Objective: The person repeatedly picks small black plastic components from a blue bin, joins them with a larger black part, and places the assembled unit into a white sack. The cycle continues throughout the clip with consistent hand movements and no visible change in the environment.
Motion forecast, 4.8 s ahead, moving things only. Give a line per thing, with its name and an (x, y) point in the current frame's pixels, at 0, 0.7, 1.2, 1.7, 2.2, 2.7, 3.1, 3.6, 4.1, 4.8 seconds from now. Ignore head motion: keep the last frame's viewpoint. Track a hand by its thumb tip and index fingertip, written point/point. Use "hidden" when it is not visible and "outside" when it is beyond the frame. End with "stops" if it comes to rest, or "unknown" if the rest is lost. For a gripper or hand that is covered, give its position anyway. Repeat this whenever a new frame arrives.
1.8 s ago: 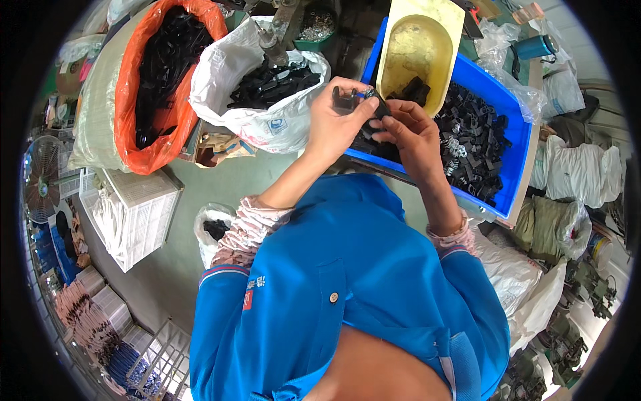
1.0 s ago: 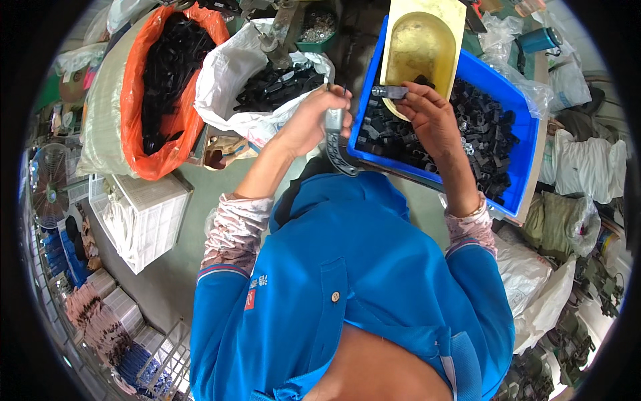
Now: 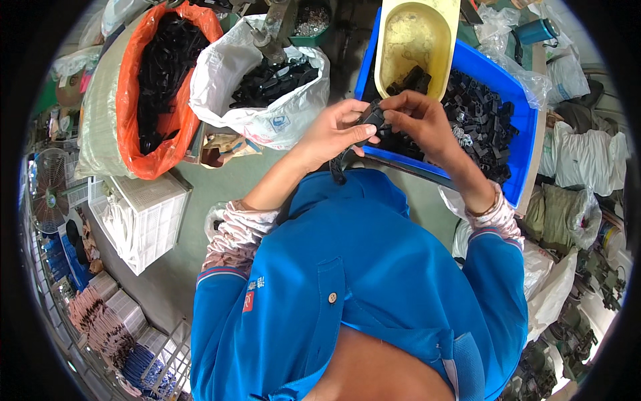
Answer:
black plastic strap: (346, 150) (326, 120) (281, 90) (250, 65) (240, 44) (241, 47) hidden hidden hidden hidden
small black buckle housing: (375, 112) (345, 115) (301, 74) (260, 55) (251, 33) (254, 36) hidden hidden hidden hidden
black plastic end clip: hidden hidden (331, 63) (279, 46) (272, 28) (273, 30) hidden hidden hidden hidden
black plastic strap: hidden hidden hidden (165, 137) (165, 137) (165, 137) (165, 137) (165, 137) (165, 139) (232, 111)
left hand: (371, 129)/(374, 113) (341, 121)/(326, 126) (299, 94)/(286, 93) (256, 74)/(243, 73) (247, 47)/(240, 39) (242, 57)/(242, 46) (246, 57)/(244, 47) (169, 140)/(172, 135) (165, 139)/(161, 131) (224, 88)/(243, 82)
right hand: (387, 119)/(383, 109) (430, 82)/(425, 77) (345, 70)/(335, 53) (290, 56)/(282, 42) (275, 39)/(275, 21) (322, 36)/(322, 27) (339, 35)/(340, 29) (338, 28)/(338, 25) (331, 28)/(327, 22) (253, 25)/(258, 28)

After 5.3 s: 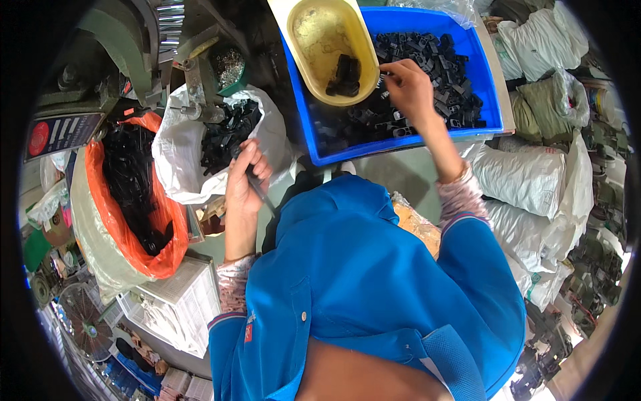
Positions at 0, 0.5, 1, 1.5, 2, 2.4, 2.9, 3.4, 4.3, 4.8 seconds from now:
black plastic strap: (256, 183) (351, 150) (338, 127) (316, 120) (312, 135) (308, 151) (295, 156) (282, 145) (293, 180) (311, 183)
small black buckle housing: hidden hidden hidden (337, 107) (330, 119) (324, 123) (328, 120) (320, 120) (335, 104) (329, 110)
left hand: (250, 146)/(254, 140) (368, 121)/(366, 107) (348, 116)/(343, 104) (341, 118)/(333, 101) (331, 129)/(324, 109) (324, 132)/(320, 114) (307, 142)/(306, 128) (301, 131)/(299, 127) (294, 138)/(298, 137) (323, 150)/(321, 131)
right hand: (382, 78)/(376, 66) (406, 120)/(396, 113) (384, 69)/(386, 64) (372, 91)/(370, 87) (343, 112)/(343, 109) (335, 89)/(328, 97) (346, 109)/(334, 111) (338, 118)/(327, 109) (354, 93)/(337, 93) (341, 90)/(329, 90)

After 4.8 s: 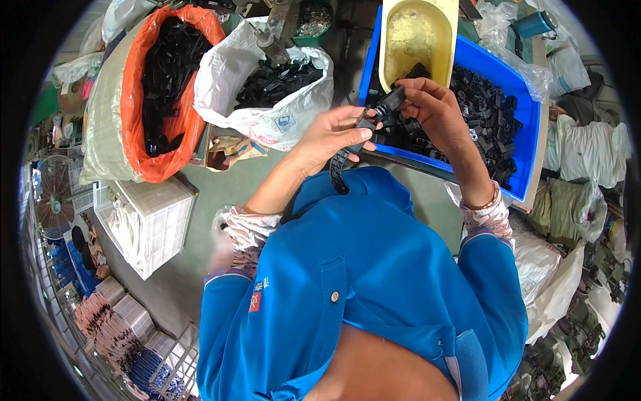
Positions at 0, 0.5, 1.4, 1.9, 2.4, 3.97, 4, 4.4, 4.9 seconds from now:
black plastic strap: (344, 155) (346, 152) (338, 133) (310, 101) (269, 83) (249, 44) (245, 43) (243, 45) hidden
small black buckle housing: (391, 101) (383, 107) (359, 123) (332, 87) (286, 71) (264, 36) (260, 36) (259, 36) hidden
black plastic end clip: hidden hidden hidden (390, 67) (313, 61) (295, 36) (298, 38) (279, 31) hidden
left hand: (368, 132)/(373, 116) (373, 130)/(377, 117) (358, 137)/(341, 136) (329, 104)/(312, 109) (284, 90)/(266, 92) (250, 50)/(248, 40) (246, 49)/(242, 41) (246, 53)/(245, 46) (206, 101)/(204, 82)
right hand: (410, 91)/(399, 85) (399, 99)/(392, 92) (401, 107)/(394, 96) (405, 62)/(392, 52) (327, 52)/(321, 49) (301, 36)/(297, 31) (307, 33)/(303, 29) (331, 29)/(332, 25) (336, 25)/(336, 23)

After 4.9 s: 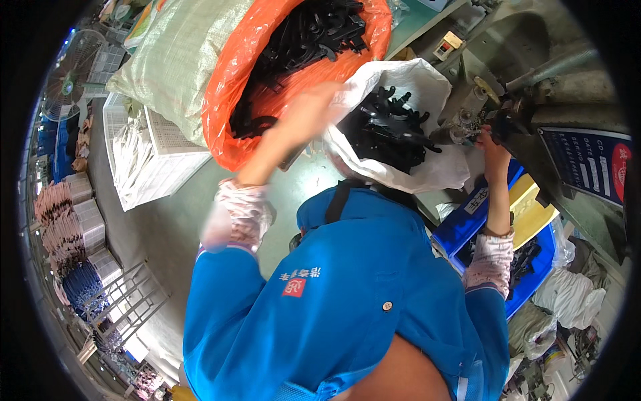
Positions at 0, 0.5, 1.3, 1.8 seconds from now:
black plastic strap: (255, 125) (268, 127) (222, 93) (504, 275)
small black buckle housing: hidden hidden (512, 250) (492, 269)
left hand: (337, 115)/(345, 91) (264, 126)/(270, 118) (227, 103)/(228, 89) (490, 259)/(487, 251)
right hand: (481, 129)/(481, 126) (480, 134)/(474, 126) (512, 249)/(516, 246) (491, 277)/(501, 269)

